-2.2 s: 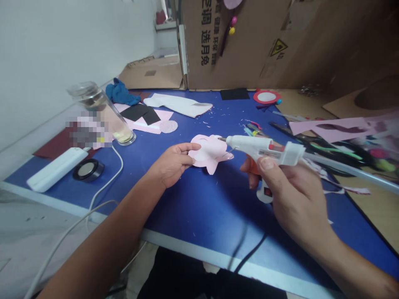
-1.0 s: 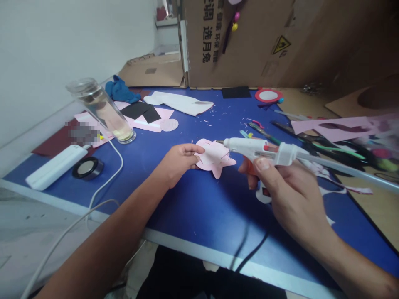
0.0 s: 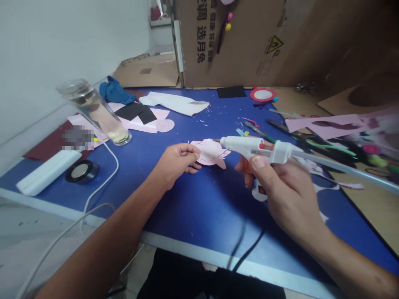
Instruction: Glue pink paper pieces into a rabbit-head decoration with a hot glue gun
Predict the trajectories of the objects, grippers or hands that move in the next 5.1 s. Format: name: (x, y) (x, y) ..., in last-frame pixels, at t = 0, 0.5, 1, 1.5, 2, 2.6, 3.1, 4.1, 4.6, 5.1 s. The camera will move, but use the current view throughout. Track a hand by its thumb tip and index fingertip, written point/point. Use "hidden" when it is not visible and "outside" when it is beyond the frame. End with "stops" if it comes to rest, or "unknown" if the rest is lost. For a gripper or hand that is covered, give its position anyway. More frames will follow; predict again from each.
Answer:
pink rabbit-head paper cutout: (209, 152) (192, 135) (174, 116) (170, 111) (206, 98) (234, 104) (222, 113) (211, 117) (213, 120) (216, 123)
white hot glue gun: (257, 151) (256, 149) (215, 155) (211, 165) stops
left hand: (202, 157)/(199, 154) (189, 141)/(185, 140) (171, 129)/(166, 127) (168, 127)/(163, 126) (198, 121)/(187, 122) (234, 126)/(228, 125) (227, 133)/(225, 130) (216, 127)/(213, 129) (217, 130)/(217, 130) (215, 132)/(219, 135)
right hand: (249, 154)/(245, 179) (249, 148)/(239, 169) (208, 162)/(208, 163) (223, 178)/(222, 171) (225, 138)/(236, 123) (238, 119)/(248, 100) (243, 113)/(244, 106) (218, 134)/(229, 117) stops

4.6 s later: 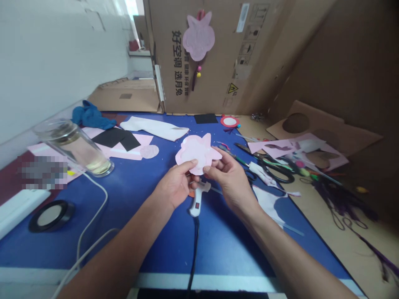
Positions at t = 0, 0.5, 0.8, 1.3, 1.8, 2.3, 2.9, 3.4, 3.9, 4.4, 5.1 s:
right hand: (202, 168)/(208, 148) (202, 167)/(208, 148) (202, 168)/(207, 148) (202, 169)/(207, 148) (200, 170)/(204, 151) (200, 170)/(205, 153) (201, 171)/(205, 154) (202, 170)/(205, 154) (205, 166)/(209, 149) (207, 165)/(211, 148) (210, 162)/(214, 149)

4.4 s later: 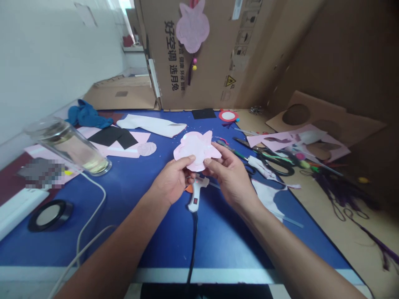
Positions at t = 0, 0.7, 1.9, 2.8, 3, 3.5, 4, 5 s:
pink rabbit-head paper cutout: (195, 149) (200, 146) (159, 132) (165, 133) (171, 138) (183, 144) (191, 152) (194, 159)
white hot glue gun: (197, 189) (197, 189) (194, 185) (203, 204) (212, 196) (205, 152) (210, 154) (209, 159)
left hand: (199, 156)/(199, 155) (201, 161)/(199, 151) (167, 147)/(158, 135) (170, 148)/(162, 138) (175, 154)/(170, 143) (183, 161)/(182, 149) (190, 162)/(190, 151) (190, 167)/(194, 168)
right hand: (203, 159)/(207, 143) (206, 157)/(210, 143) (199, 196)/(197, 175) (204, 209)/(201, 207) (209, 199)/(210, 208) (205, 154)/(204, 150) (205, 156)/(202, 157) (205, 158)/(202, 161)

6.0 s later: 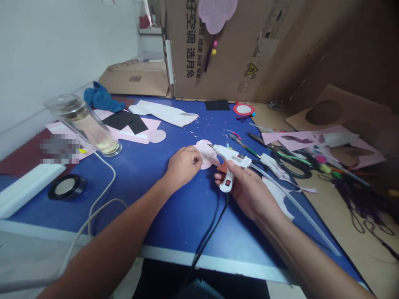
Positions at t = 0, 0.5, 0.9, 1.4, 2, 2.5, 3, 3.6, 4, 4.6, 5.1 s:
white hot glue gun: (232, 159) (232, 173) (226, 171) (222, 168) (222, 166) (222, 166) (223, 166) (223, 167) (224, 167) (241, 168) (244, 168)
right hand: (226, 160)/(221, 166) (226, 174)/(223, 185) (220, 172)/(220, 184) (217, 169)/(217, 181) (215, 167)/(218, 181) (216, 167)/(219, 182) (217, 168)/(218, 182) (217, 168)/(220, 183) (217, 168)/(220, 183) (234, 169)/(231, 183) (238, 168)/(234, 182)

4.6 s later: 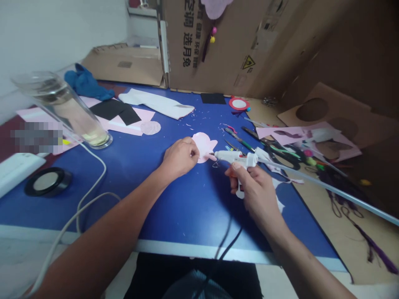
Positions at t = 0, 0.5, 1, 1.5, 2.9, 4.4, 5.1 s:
pink rabbit-head paper cutout: (203, 146) (202, 146) (202, 147) (203, 147) (201, 150) (200, 152) (175, 119)
white hot glue gun: (238, 160) (241, 160) (245, 160) (246, 160) (250, 159) (249, 160) (222, 155)
left hand: (193, 155)/(197, 160) (192, 156)/(200, 160) (189, 161)/(197, 165) (187, 159)/(200, 164) (185, 147)/(188, 145) (188, 145)/(191, 144) (164, 125)/(158, 116)
right hand: (232, 161)/(228, 175) (236, 160)/(230, 175) (238, 159)/(232, 173) (239, 158)/(232, 173) (242, 158)/(235, 172) (240, 157)/(232, 171) (214, 153)/(211, 158)

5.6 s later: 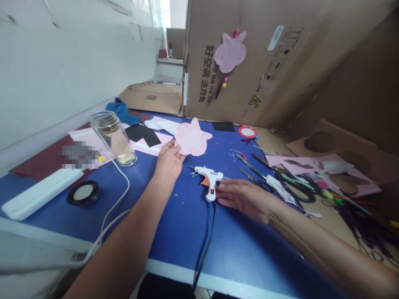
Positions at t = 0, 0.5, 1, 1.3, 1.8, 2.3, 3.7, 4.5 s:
pink rabbit-head paper cutout: (191, 139) (215, 147) (224, 158) (223, 156) (221, 158) (215, 154) (221, 156) (222, 155)
left hand: (181, 146)/(175, 141) (202, 152)/(196, 146) (224, 165)/(221, 162) (223, 164)/(222, 159) (226, 163)/(224, 160) (221, 158)/(215, 152) (230, 162)/(221, 153) (232, 160)/(223, 153)
right hand: (215, 187)/(213, 183) (225, 164)/(233, 152) (229, 171)/(231, 157) (240, 168)/(238, 155) (240, 166)/(238, 155) (240, 174)/(243, 186) (222, 190)/(230, 204) (238, 168)/(243, 157)

